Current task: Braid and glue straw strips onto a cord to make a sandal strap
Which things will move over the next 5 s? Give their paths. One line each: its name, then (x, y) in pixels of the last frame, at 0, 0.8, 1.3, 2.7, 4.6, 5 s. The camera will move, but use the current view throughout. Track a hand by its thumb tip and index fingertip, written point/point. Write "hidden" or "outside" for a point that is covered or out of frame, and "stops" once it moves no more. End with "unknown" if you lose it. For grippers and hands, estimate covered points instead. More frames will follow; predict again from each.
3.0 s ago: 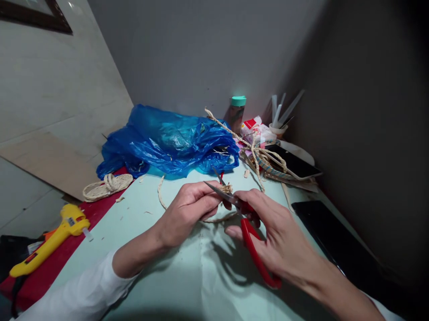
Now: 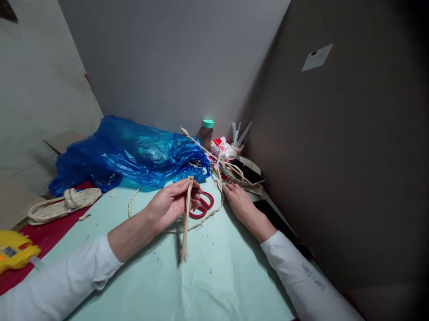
bundle of flat straw strips: (186, 217) (180, 231) (190, 231) (184, 229) hidden hidden
left hand: (191, 185)/(196, 184) (178, 187)/(182, 193) (188, 201)/(191, 200) (190, 200)/(192, 200) unknown
right hand: (227, 193)/(224, 192) (261, 253)/(251, 249) (231, 193)/(225, 189) (226, 188)/(224, 188) (245, 115)/(249, 114) (243, 126)/(248, 120)

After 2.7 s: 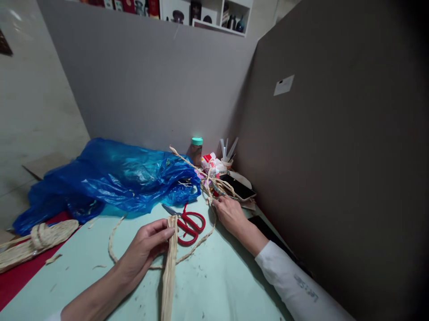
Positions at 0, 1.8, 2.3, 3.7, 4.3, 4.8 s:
bundle of flat straw strips: (170, 263) hidden hidden (137, 309) (146, 252) (152, 251)
right hand: (218, 206)/(216, 207) (231, 133)/(234, 131) (230, 143)/(234, 137) (180, 234)/(186, 248) (183, 224)/(183, 225) (188, 216)/(183, 218)

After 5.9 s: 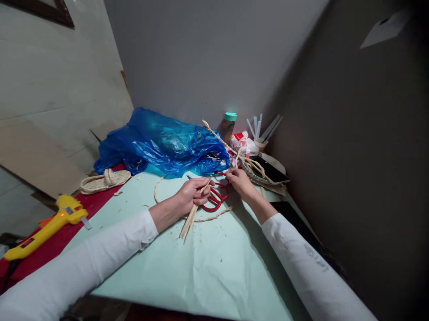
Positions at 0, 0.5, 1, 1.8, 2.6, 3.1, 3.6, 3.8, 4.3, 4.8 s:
bundle of flat straw strips: (193, 211) (202, 201) (200, 200) (213, 179) (215, 176) (218, 176) (193, 208) (192, 210) (192, 197) (189, 197)
short red string: (220, 174) (225, 178) (220, 181) (219, 179) (216, 179) (218, 177) (214, 174) (213, 173) (209, 171) (209, 170)
left hand: (210, 181)/(211, 186) (220, 174)/(220, 178) (224, 175)/(223, 178) (218, 181)/(225, 184) (217, 175)/(217, 178) (220, 178)/(222, 178) (216, 175)/(217, 178) (215, 177)/(215, 178) (210, 167)/(209, 168) (207, 165)/(207, 166)
right hand: (222, 173)/(223, 178) (229, 183)/(229, 190) (228, 185)/(229, 193) (224, 180)/(221, 184) (219, 178)/(217, 183) (222, 179)/(218, 187) (219, 178)/(216, 186) (217, 180)/(212, 186) (230, 182)/(221, 180) (219, 167)/(211, 163)

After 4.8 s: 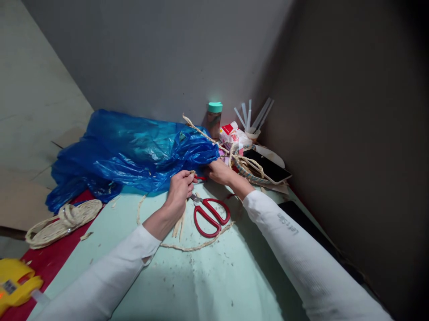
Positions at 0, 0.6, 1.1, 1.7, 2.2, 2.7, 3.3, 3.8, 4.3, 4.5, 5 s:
bundle of flat straw strips: (180, 221) (183, 222) (184, 226) (187, 230) (189, 236) (193, 228) (201, 225) (224, 228) stops
short red string: (199, 179) (201, 179) hidden hidden hidden (208, 185) stops
left hand: (196, 175)/(196, 176) (201, 175)/(199, 176) (206, 178)/(202, 179) (211, 182)/(205, 185) (211, 186)/(208, 188) (209, 188)/(208, 188) (211, 192)/(209, 188) (216, 201)/(216, 200) (216, 203)/(212, 200) (218, 202)/(215, 203) (214, 208)/(211, 208)
right hand: (210, 172)/(200, 168) (208, 179)/(205, 182) (211, 183)/(209, 182) (208, 183)/(207, 182) (210, 185)/(209, 184) (212, 188)/(204, 186) (220, 195)/(220, 200) (214, 206)/(214, 219) (215, 205)/(222, 220) (214, 208)/(221, 221) (217, 208)/(228, 221)

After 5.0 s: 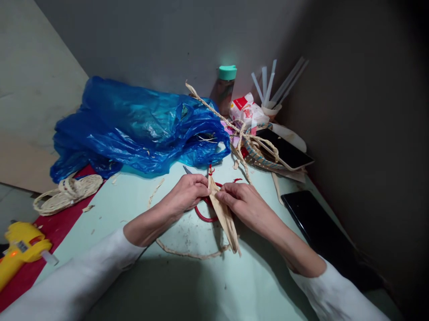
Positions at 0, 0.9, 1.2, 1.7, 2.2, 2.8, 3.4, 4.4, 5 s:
bundle of flat straw strips: (222, 212) (215, 212) (217, 205) (209, 217) (208, 217) (209, 218) (209, 218) (213, 217) (213, 217)
left hand: (214, 192)/(211, 192) (213, 191)/(214, 188) (211, 193)/(211, 193) (211, 212)/(206, 206) (211, 228)/(209, 216) (209, 230)/(205, 226) (212, 249)/(211, 235) (213, 209)/(207, 204) (213, 204)/(208, 205)
right hand: (218, 193)/(229, 207) (211, 195)/(218, 207) (213, 195)/(219, 206) (204, 219)/(206, 205) (205, 227)/(209, 210) (201, 224)/(202, 204) (206, 237)/(201, 205) (207, 205)/(212, 202) (207, 206)/(212, 200)

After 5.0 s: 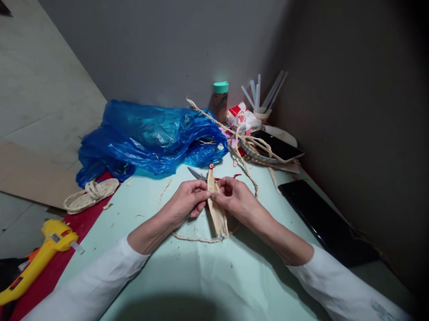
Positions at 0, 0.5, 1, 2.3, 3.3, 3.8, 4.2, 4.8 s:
bundle of flat straw strips: (217, 205) (216, 204) (217, 204) (216, 196) (227, 200) (216, 197) (217, 192) (217, 193)
left hand: (215, 192)/(211, 195) (215, 198)/(211, 197) (215, 198)/(214, 197) (211, 194)/(210, 195) (217, 176)/(213, 182) (218, 176)/(214, 179) (219, 182)/(218, 181) (219, 184)/(220, 180)
right hand: (211, 196)/(215, 192) (214, 196)/(216, 191) (214, 195)/(217, 191) (219, 195)/(220, 191) (220, 200)/(222, 192) (211, 184)/(216, 181) (218, 185)/(220, 179) (219, 183)/(221, 177)

